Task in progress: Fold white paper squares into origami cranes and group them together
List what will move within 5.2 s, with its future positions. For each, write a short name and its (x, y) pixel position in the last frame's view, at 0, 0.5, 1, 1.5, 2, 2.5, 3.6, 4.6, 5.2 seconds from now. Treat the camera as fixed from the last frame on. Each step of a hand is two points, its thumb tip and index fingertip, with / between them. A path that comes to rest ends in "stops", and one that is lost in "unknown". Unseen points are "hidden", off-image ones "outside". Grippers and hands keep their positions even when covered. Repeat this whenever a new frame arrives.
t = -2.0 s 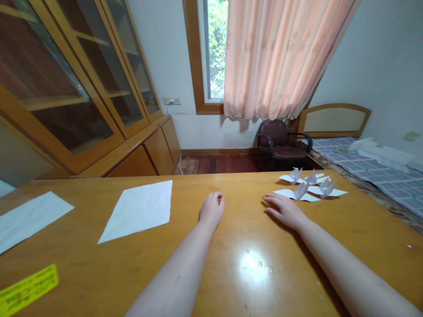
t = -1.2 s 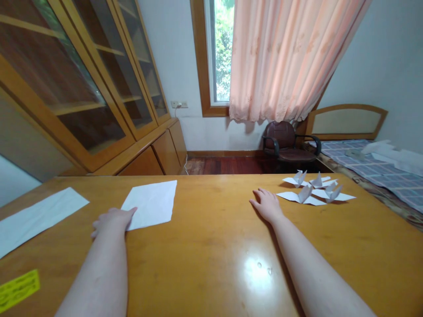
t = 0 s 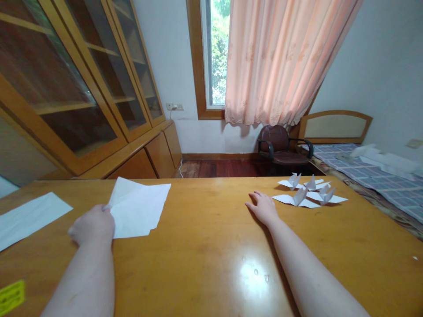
creased white paper square: (131, 209) (186, 170) (221, 209) (226, 206) (224, 207) (231, 212) (228, 219) stops
left hand: (107, 210)/(105, 210) (160, 177)/(156, 176) (201, 202)/(193, 190) (187, 199)/(178, 194) (209, 201)/(203, 188) (231, 223)/(221, 204) (229, 218)/(225, 202) (217, 207)/(205, 192) (214, 206)/(204, 192)
right hand: (247, 203)/(250, 195) (248, 200)/(250, 195) (238, 209)/(241, 191) (245, 203)/(240, 203) (241, 209)/(238, 200) (232, 212)/(229, 197) (233, 213)/(238, 199) (238, 208)/(241, 195) (241, 204)/(245, 190)

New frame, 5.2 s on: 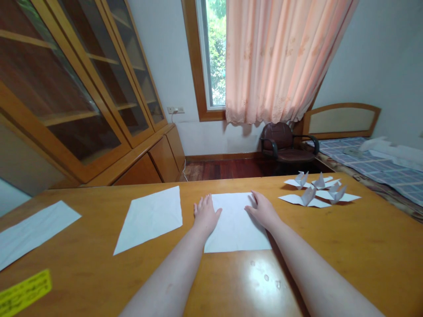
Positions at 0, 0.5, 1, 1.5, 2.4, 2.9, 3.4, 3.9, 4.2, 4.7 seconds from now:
creased white paper square: (235, 220) (234, 218) (242, 207) (243, 206) (234, 195) (235, 193) (235, 199) (231, 200) stops
left hand: (219, 209)/(209, 195) (220, 209)/(210, 196) (210, 196)/(209, 189) (223, 207)/(222, 198) (211, 197)/(212, 199) (213, 202)/(211, 207) (212, 205)/(209, 204) (237, 228)/(240, 207) (240, 228)/(237, 207) (240, 229)/(236, 207)
right hand: (247, 206)/(250, 191) (252, 198)/(257, 187) (257, 195)/(256, 193) (258, 195)/(256, 193) (251, 205)/(249, 197) (253, 200)/(257, 207) (254, 203)/(258, 201) (251, 205)/(251, 198) (235, 223)/(230, 204) (237, 218)/(241, 200)

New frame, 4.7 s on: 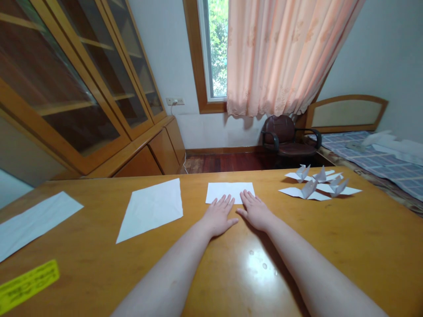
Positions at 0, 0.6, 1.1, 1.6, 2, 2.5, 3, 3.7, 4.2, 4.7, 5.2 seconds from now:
creased white paper square: (231, 193) (233, 202) (229, 205) (228, 207) (228, 207) (231, 206) (231, 206) (232, 207) (233, 203) (234, 193) (231, 187)
left hand: (239, 221)/(236, 200) (236, 212)/(236, 213) (239, 217)/(239, 199) (218, 202)/(213, 190) (207, 198)/(201, 189) (208, 197)/(202, 189) (215, 198)/(213, 193) (221, 202)/(215, 193) (218, 199)/(209, 184) (219, 195)/(217, 186) (218, 201)/(224, 198)
right hand: (237, 210)/(241, 193) (241, 206)/(239, 193) (235, 213)/(234, 197) (235, 212)/(238, 196) (244, 203)/(250, 191) (255, 196)/(259, 189) (246, 202)/(249, 190) (245, 203)/(249, 198) (251, 193)/(251, 195) (257, 189)/(257, 189) (253, 192)/(256, 177)

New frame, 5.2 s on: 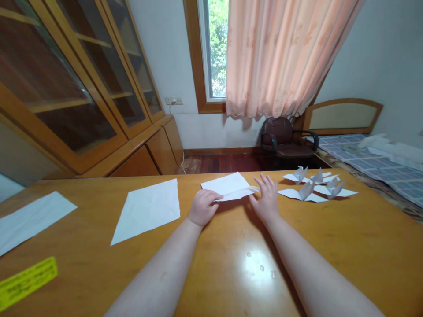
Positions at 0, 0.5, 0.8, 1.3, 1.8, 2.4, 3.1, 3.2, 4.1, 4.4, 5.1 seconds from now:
left hand: (216, 201)/(222, 199) (224, 207)/(229, 207) (223, 208)/(230, 207) (223, 206)/(228, 207) (211, 192)/(202, 177) (210, 191)/(213, 188) (210, 190)/(211, 195) (210, 190)/(210, 194) (208, 199)/(212, 190) (228, 212)/(230, 199) unknown
right hand: (251, 192)/(254, 178) (245, 207)/(233, 195) (241, 209)/(229, 204) (240, 206)/(233, 207) (247, 195)/(244, 196) (251, 193)/(247, 195) (252, 190)/(251, 193) (252, 190)/(251, 194) (248, 198)/(252, 203) (248, 199)/(251, 202) (233, 214)/(228, 197)

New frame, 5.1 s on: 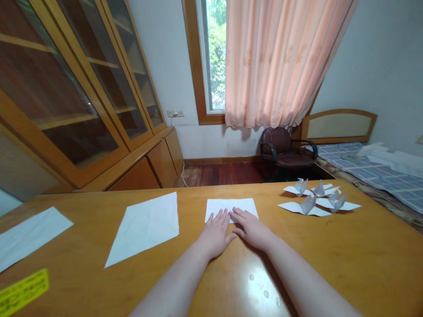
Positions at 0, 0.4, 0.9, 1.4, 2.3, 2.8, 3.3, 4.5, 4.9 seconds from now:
creased white paper square: (231, 210) (231, 210) (221, 222) (223, 221) (223, 219) (223, 219) (226, 218) (226, 198) (229, 210)
right hand: (234, 231)/(229, 212) (236, 225)/(241, 207) (236, 227)/(232, 213) (236, 227)/(238, 209) (243, 218)/(241, 204) (244, 217)/(242, 204) (246, 209)/(250, 197) (257, 201)/(259, 193) (246, 220)/(238, 207)

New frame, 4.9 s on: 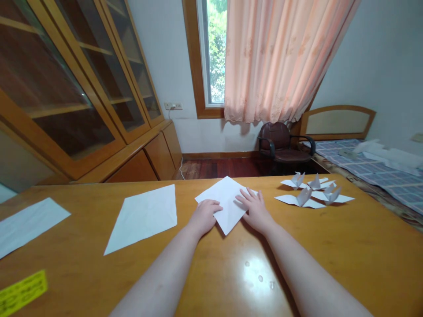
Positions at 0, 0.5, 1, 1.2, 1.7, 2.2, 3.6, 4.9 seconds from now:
left hand: (214, 214)/(224, 209) (222, 219)/(225, 204) (223, 218)/(225, 204) unknown

